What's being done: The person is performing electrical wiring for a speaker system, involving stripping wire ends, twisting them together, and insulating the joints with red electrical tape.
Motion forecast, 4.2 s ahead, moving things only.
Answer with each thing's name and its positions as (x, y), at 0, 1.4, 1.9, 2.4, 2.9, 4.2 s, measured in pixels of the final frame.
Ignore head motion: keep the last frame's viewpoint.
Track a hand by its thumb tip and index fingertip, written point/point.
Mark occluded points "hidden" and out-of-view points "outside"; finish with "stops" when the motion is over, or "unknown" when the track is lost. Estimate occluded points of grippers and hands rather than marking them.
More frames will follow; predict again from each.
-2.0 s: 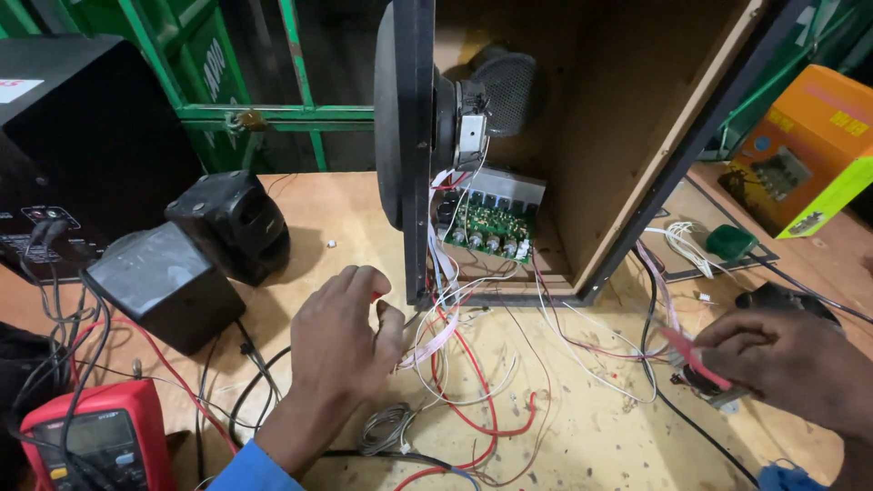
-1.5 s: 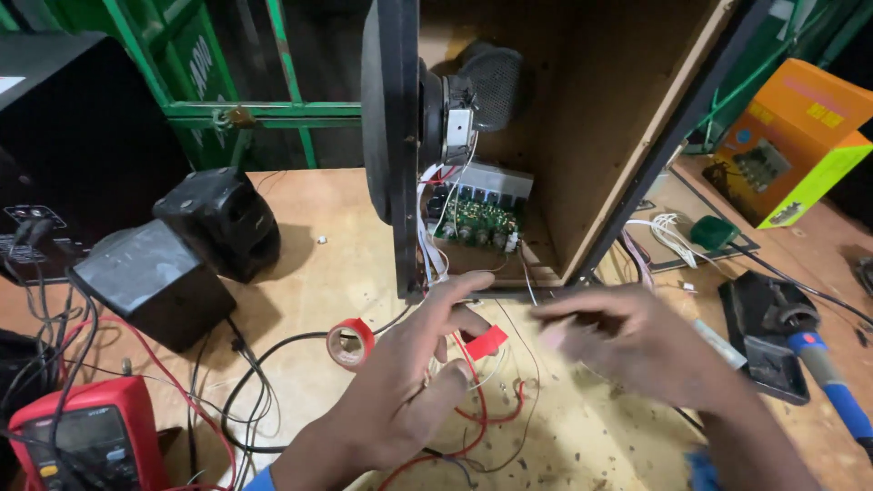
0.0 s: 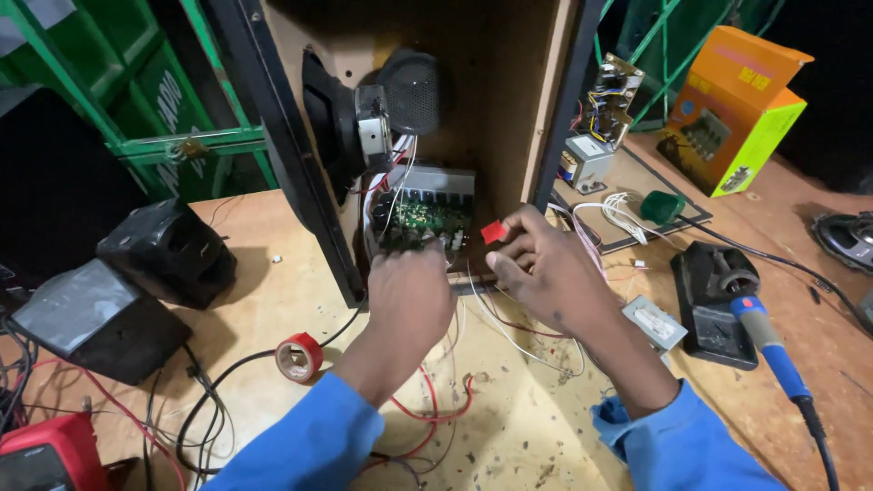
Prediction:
small piece of red tape: (494, 232) (430, 247) (438, 245) (436, 246) (442, 239) (455, 271)
thin white wires: (480, 300) (446, 296) (455, 303) (443, 275) (441, 281) (445, 289)
left hand: (444, 291)/(437, 271) (430, 247)/(436, 289) (444, 272)/(452, 284) (432, 263)/(425, 274) (439, 278)/(438, 288) (428, 320)/(429, 297)
right hand: (501, 255)/(500, 235) (468, 275)/(452, 239) (460, 277)/(454, 243) (458, 279)/(454, 243) (452, 284)/(457, 246) (459, 282)/(460, 276)

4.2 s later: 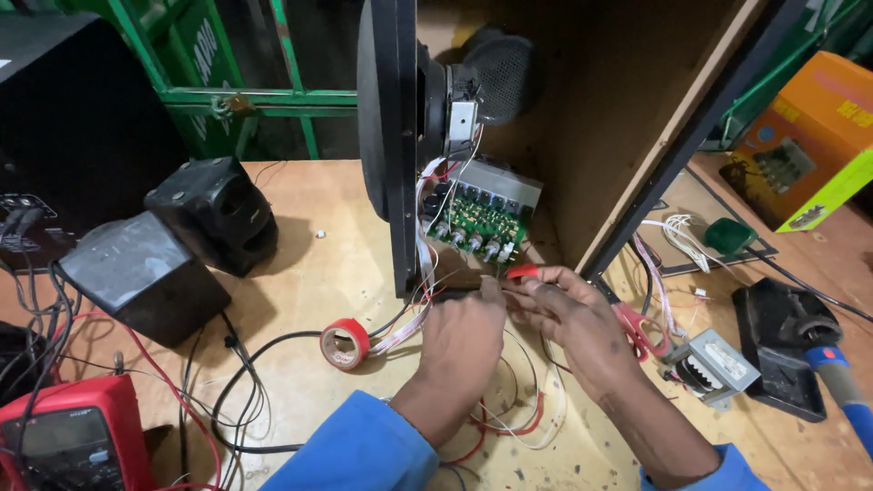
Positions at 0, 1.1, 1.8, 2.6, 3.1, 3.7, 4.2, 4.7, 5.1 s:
small piece of red tape: (522, 273) (499, 286) (498, 289) (497, 283) (495, 286) (492, 284) (482, 267) (491, 277) (485, 283)
thin white wires: (505, 289) (497, 299) (498, 302) (498, 297) (494, 295) (492, 292) (479, 276) (486, 283) (483, 290)
left hand: (481, 320)/(481, 294) (490, 295)/(503, 305) (486, 296)/(502, 306) (492, 288)/(501, 299) (491, 295)/(487, 298) (487, 295)/(479, 303) (477, 278)/(473, 281) (475, 287)/(463, 298) (476, 291)/(461, 301)
right hand: (528, 285)/(525, 278) (505, 292)/(506, 303) (503, 288)/(510, 302) (506, 291)/(509, 310) (531, 281)/(529, 276) (519, 258)/(519, 246) (517, 238)/(519, 225) (529, 240)/(522, 231) (514, 283)/(514, 269)

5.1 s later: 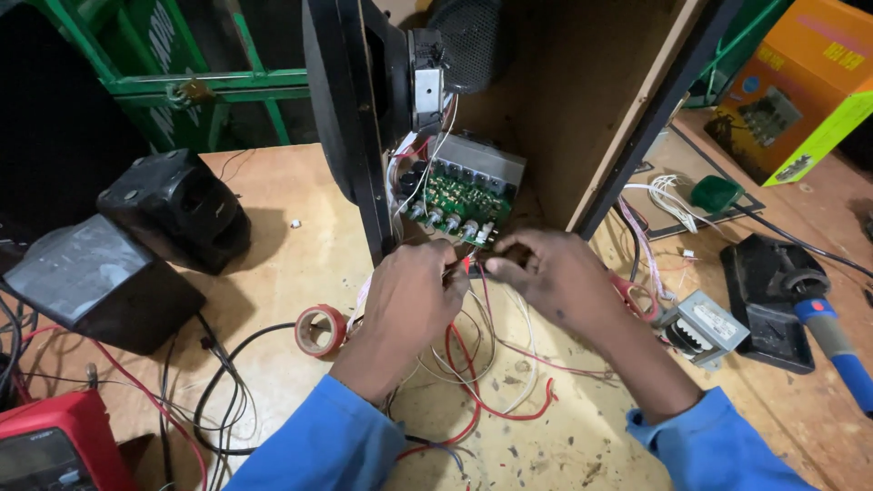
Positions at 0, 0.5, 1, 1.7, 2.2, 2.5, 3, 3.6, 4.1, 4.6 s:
small piece of red tape: (467, 265) (471, 268) (468, 268) (520, 269) (488, 315) (509, 301) (505, 263) (517, 202) (528, 192) (531, 203)
green amplifier circuit board: (462, 196) (462, 196) (462, 196) (462, 196) (462, 196) (462, 196) (462, 196) (455, 181) (448, 172) (462, 184)
thin white wires: (465, 271) (466, 280) (452, 296) (459, 280) (456, 264) (456, 262) (464, 260) (448, 246) (457, 230) (468, 250)
left hand: (458, 273)/(444, 285) (461, 291)/(461, 284) (465, 282)/(473, 294) (457, 286)/(463, 298) (450, 289)/(454, 296) (441, 271)/(445, 284) (449, 255)/(457, 288) (428, 269)/(438, 278) (446, 246)/(460, 261) (459, 262)/(473, 260)
right hand: (497, 262)/(497, 248) (475, 295)/(492, 271) (465, 300)/(484, 268) (533, 291)/(534, 286) (486, 322)/(489, 322) (510, 307)/(519, 312) (500, 297)/(502, 295) (513, 213)/(516, 211) (520, 204)/(523, 200) (528, 213)/(527, 214)

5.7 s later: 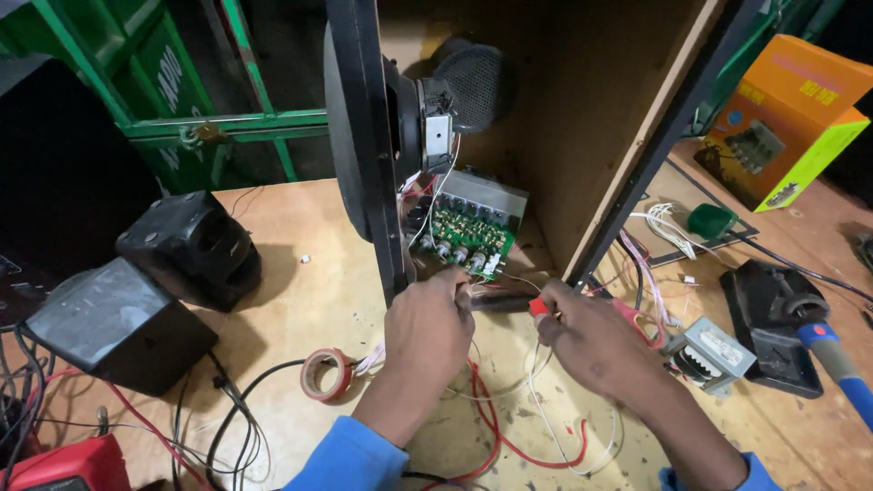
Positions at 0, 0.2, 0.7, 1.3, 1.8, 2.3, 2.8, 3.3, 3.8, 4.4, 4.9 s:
small piece of red tape: (539, 307) (541, 295) (506, 302) (529, 304) (533, 273) (489, 293) (473, 313) (468, 304) (470, 302) (475, 314) (469, 293)
thin white wires: (473, 284) (476, 281) (478, 273) (477, 273) (469, 281) (473, 298) (468, 306) (469, 300) (471, 298) (479, 327) (477, 326)
thin red wire with white connector: hidden hidden hidden (530, 259) (676, 302) stops
left hand: (466, 296)/(472, 295) (468, 296)/(467, 288) (469, 267)/(474, 275) (462, 272)/(473, 282) (474, 296)/(480, 302) (464, 302)/(481, 306) (455, 299)/(469, 313) (455, 300)/(463, 309) (458, 306)/(471, 303) (463, 329)/(475, 318) (467, 309)/(469, 312)
right hand: (542, 322)/(543, 312) (541, 319)/(542, 316) (516, 315)/(514, 310) (534, 313)/(539, 319) (538, 289)/(531, 288) (492, 308)/(488, 318) (478, 327)/(475, 330) (469, 312)/(472, 316) (471, 312)/(474, 313) (484, 305)/(491, 314) (492, 293)/(479, 279)

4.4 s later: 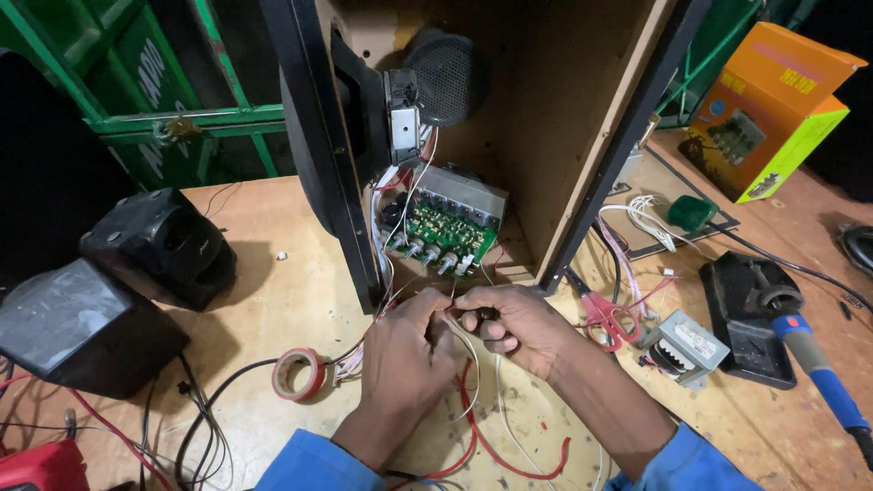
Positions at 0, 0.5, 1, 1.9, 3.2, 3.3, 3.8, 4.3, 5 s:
small piece of red tape: (449, 310) (442, 289) (428, 288) (438, 303) (442, 300) (441, 301) (443, 304) (433, 303) (434, 300)
thin white wires: (453, 322) (449, 321) (442, 314) (429, 303) stops
left hand: (435, 324)/(448, 313) (439, 304)/(442, 307) (430, 298)/(435, 302) (415, 293)/(425, 297) (419, 291)/(438, 299) (420, 291)/(437, 299) (416, 290)/(434, 297) (427, 301)/(431, 298) (428, 304)/(439, 297)
right hand: (459, 300)/(466, 309) (465, 288)/(452, 274) (443, 300)/(441, 295) (444, 306)/(440, 297) (434, 311)/(443, 298) (430, 314)/(442, 299) (445, 310)/(446, 300) (444, 304)/(438, 304) (440, 294)/(442, 293)

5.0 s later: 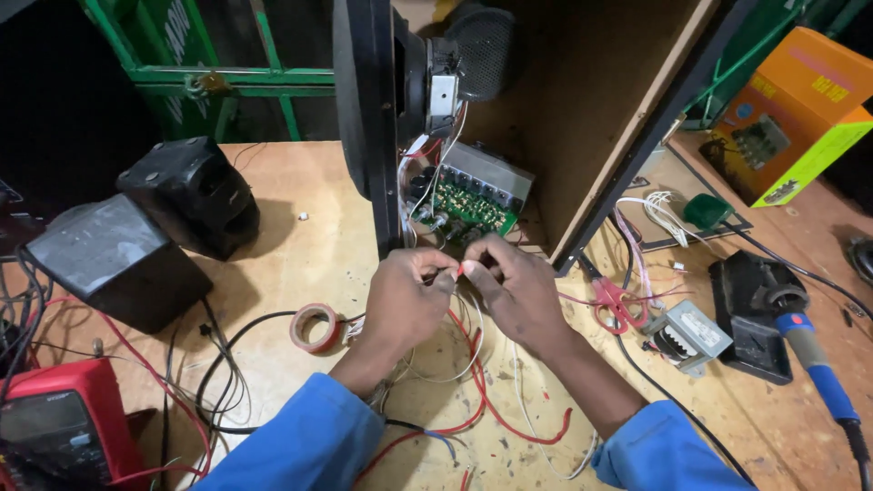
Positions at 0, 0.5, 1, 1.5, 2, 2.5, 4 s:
thin white wires: (454, 274) (453, 268) (453, 276) (458, 271) (466, 282) (456, 273) (374, 410)
left hand: (454, 274)/(464, 268) (462, 272)/(461, 272) (449, 260)/(451, 274) (451, 263)/(454, 276) (457, 274)/(454, 271) (440, 279)/(450, 286) outside
right hand: (467, 264)/(468, 264) (474, 267)/(478, 250) (465, 268)/(454, 264) (467, 279)/(469, 267) (471, 279)/(458, 270) (471, 275)/(460, 266) (442, 323)/(428, 304)

